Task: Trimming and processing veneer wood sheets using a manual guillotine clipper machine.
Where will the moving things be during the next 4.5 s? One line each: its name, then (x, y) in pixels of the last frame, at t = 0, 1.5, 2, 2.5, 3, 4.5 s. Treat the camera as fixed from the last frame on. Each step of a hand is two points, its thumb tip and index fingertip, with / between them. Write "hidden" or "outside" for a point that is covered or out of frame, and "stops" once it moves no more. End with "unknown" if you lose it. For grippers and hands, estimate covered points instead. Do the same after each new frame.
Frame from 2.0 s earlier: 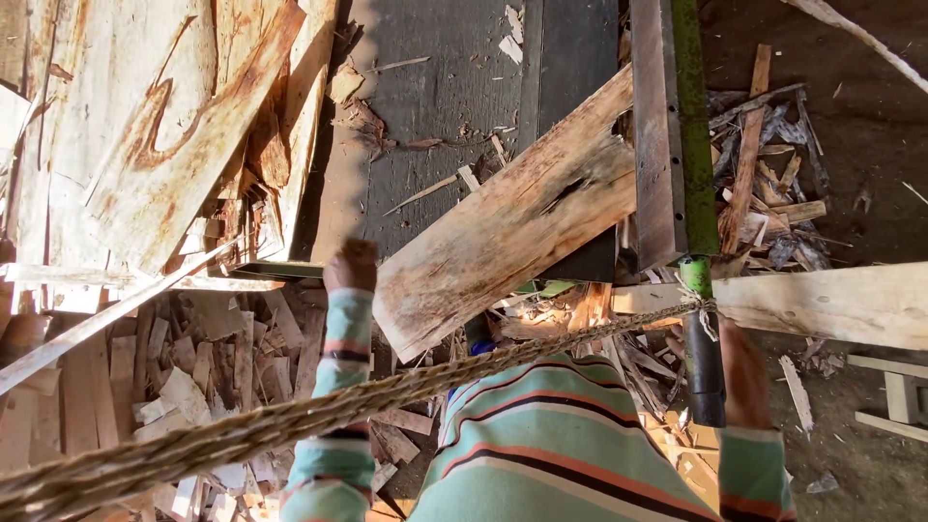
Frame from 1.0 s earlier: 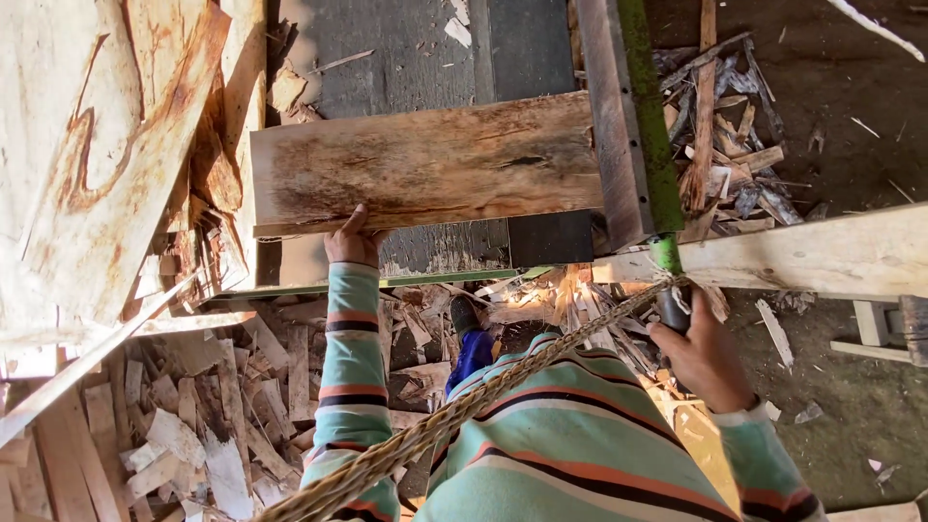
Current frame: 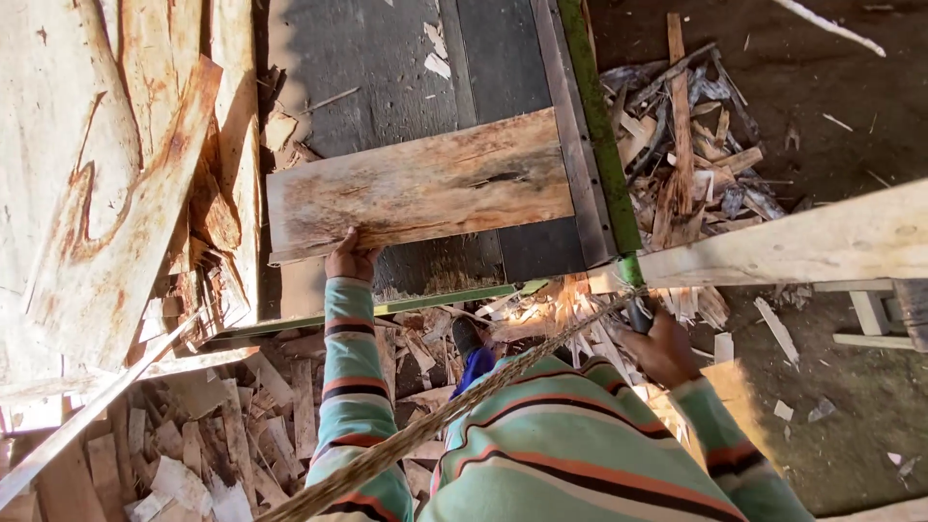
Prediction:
green guillotine blade arm with black handle: (602, 167) (631, 164) (624, 156) (618, 148) (619, 149) (625, 165)
rectangular veneer sheet with dark stain: (420, 186) (499, 173) (512, 131) (519, 122) (524, 130) (460, 196)
left hand: (350, 233)/(359, 229) (484, 284)/(478, 269) (494, 221)/(485, 210) (509, 210)/(492, 199) (514, 206)/(500, 195) (472, 303)/(471, 296)
right hand: (619, 332)/(637, 322) (663, 322)/(678, 295) (655, 322)/(676, 286) (647, 318)/(670, 285) (648, 313)/(667, 282) (643, 307)/(654, 302)

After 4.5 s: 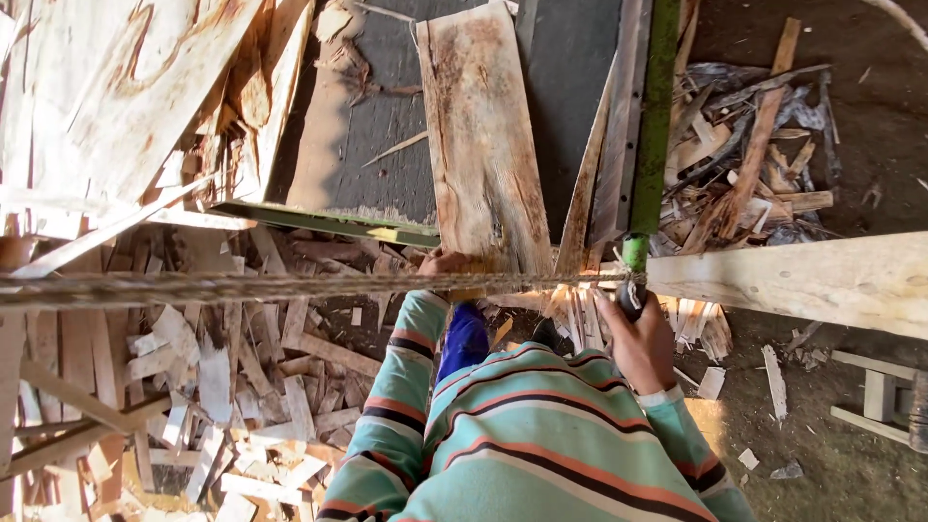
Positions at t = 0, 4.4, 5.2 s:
forked veneer sheet: (145, 101) (135, 158) (311, 251)
left hand: (459, 253)/(461, 247) (233, 214)/(239, 221) (379, 319)/(382, 282)
right hand: (607, 301)/(622, 303) (460, 301)/(463, 295) (425, 311)/(429, 290)

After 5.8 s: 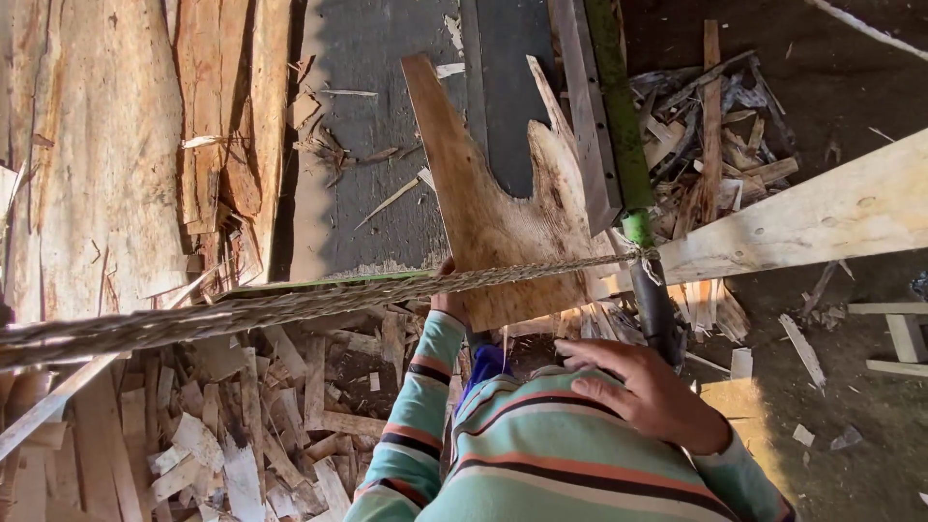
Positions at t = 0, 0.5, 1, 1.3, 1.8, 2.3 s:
green guillotine blade arm with black handle: (612, 152) (616, 156) (613, 159) (633, 154) (607, 160) (617, 149)
forked veneer sheet: (508, 225) (528, 195) (546, 151) (547, 152) (543, 142) (464, 212)
left hand: (464, 264)/(469, 250) (495, 240)/(490, 213) (530, 195)/(515, 169) (530, 197)/(507, 161) (535, 200)/(513, 165) (404, 248)/(413, 216)
right hand: (575, 383)/(562, 338) (640, 311)/(642, 293) (627, 322)/(650, 297) (647, 310)/(665, 291) (612, 327)/(632, 312) (629, 319)/(653, 301)

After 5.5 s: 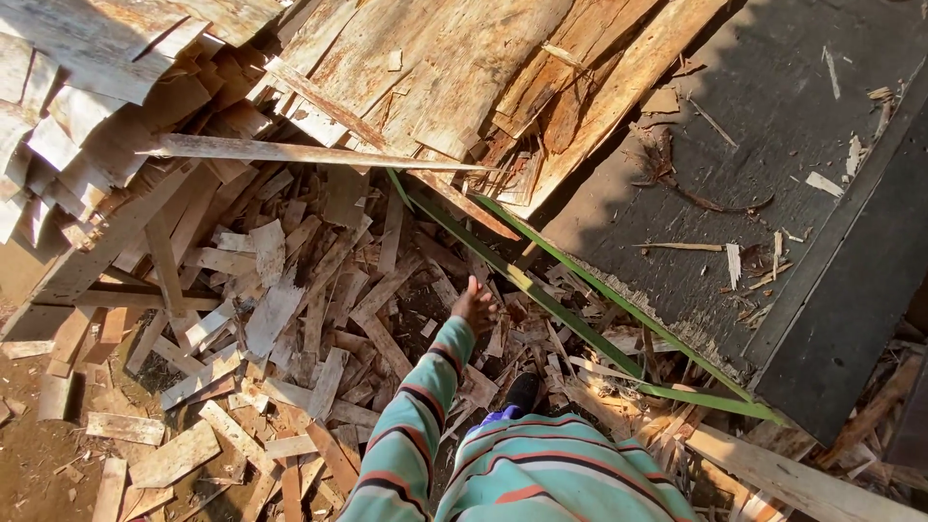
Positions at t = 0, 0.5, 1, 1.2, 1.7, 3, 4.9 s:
green guillotine blade arm with black handle: hidden (917, 362) outside outside stops
pair of long thin veneer strips: (326, 152) (329, 162) (375, 206) (471, 243) (663, 313) (658, 444) hidden
left hand: (472, 275)/(482, 286) (417, 171)/(411, 173) (474, 257)/(466, 254) (547, 351)/(538, 339) (668, 452)/(675, 437) outside/(658, 507) (468, 167)/(436, 127)

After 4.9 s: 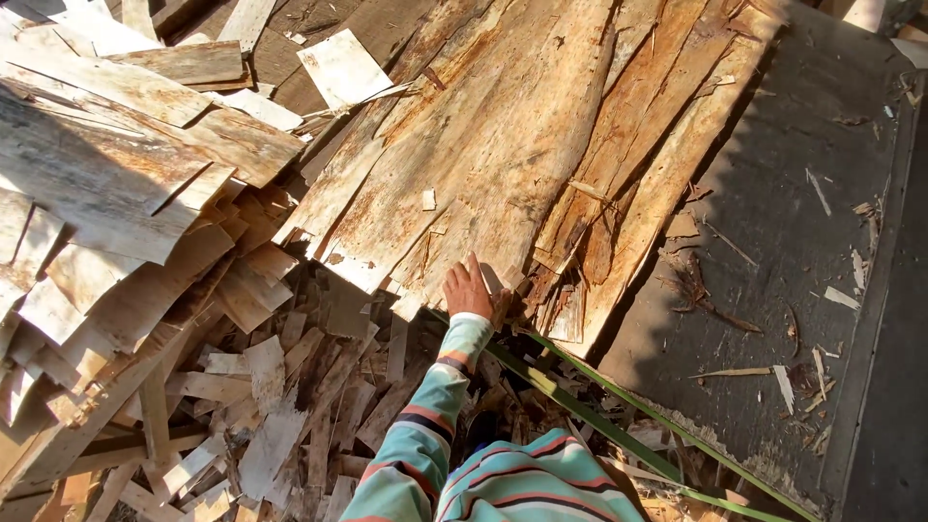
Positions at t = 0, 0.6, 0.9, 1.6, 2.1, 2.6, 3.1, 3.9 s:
long tapered veneer sheet: (536, 130) (570, 188) (569, 242) outside (848, 416) (898, 417) (898, 386) (871, 393)
left hand: (501, 291)/(465, 251) (533, 326)/(538, 310) (561, 419)/(569, 399) outside outside outside outside/(756, 505) (788, 496)/(755, 474)

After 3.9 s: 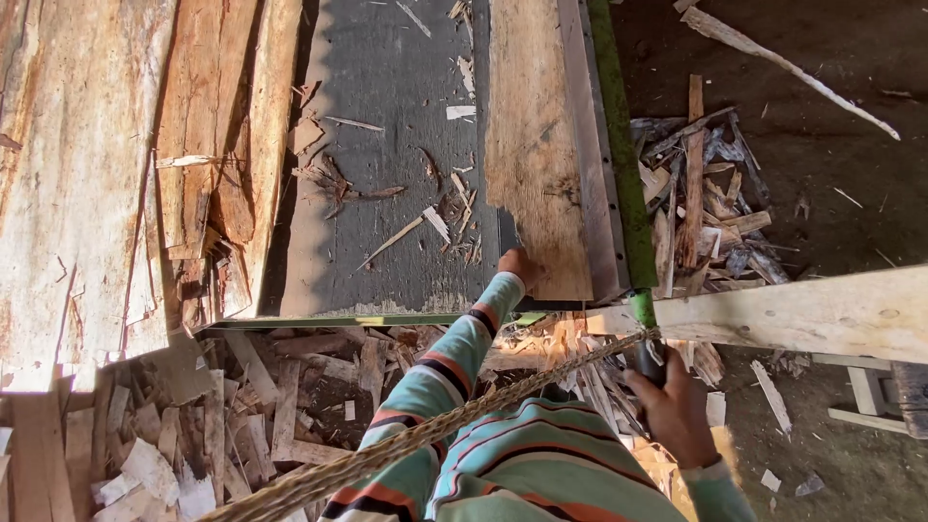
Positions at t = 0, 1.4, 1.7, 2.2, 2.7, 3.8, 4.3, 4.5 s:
green guillotine blade arm with black handle: (616, 188) (615, 149) (613, 141) (621, 179) (606, 183) (616, 197) (617, 204) (611, 204)
long tapered veneer sheet: (534, 145) (477, 98) (484, 120) (536, 147) (531, 164) (539, 172) (537, 179) (539, 180)
left hand: (550, 265)/(529, 263) (486, 273)/(472, 245) (465, 271)/(460, 250) (509, 301)/(499, 263) (520, 301)/(509, 262) (518, 285)/(505, 247) (513, 286)/(505, 247) (523, 281)/(509, 242)
right hand: (627, 368)/(642, 352) (636, 363)/(648, 351) (634, 353)/(656, 350) (630, 366)/(650, 345) (623, 367)/(639, 339) (633, 365)/(648, 336) (633, 364)/(650, 334) (624, 359)/(638, 339)

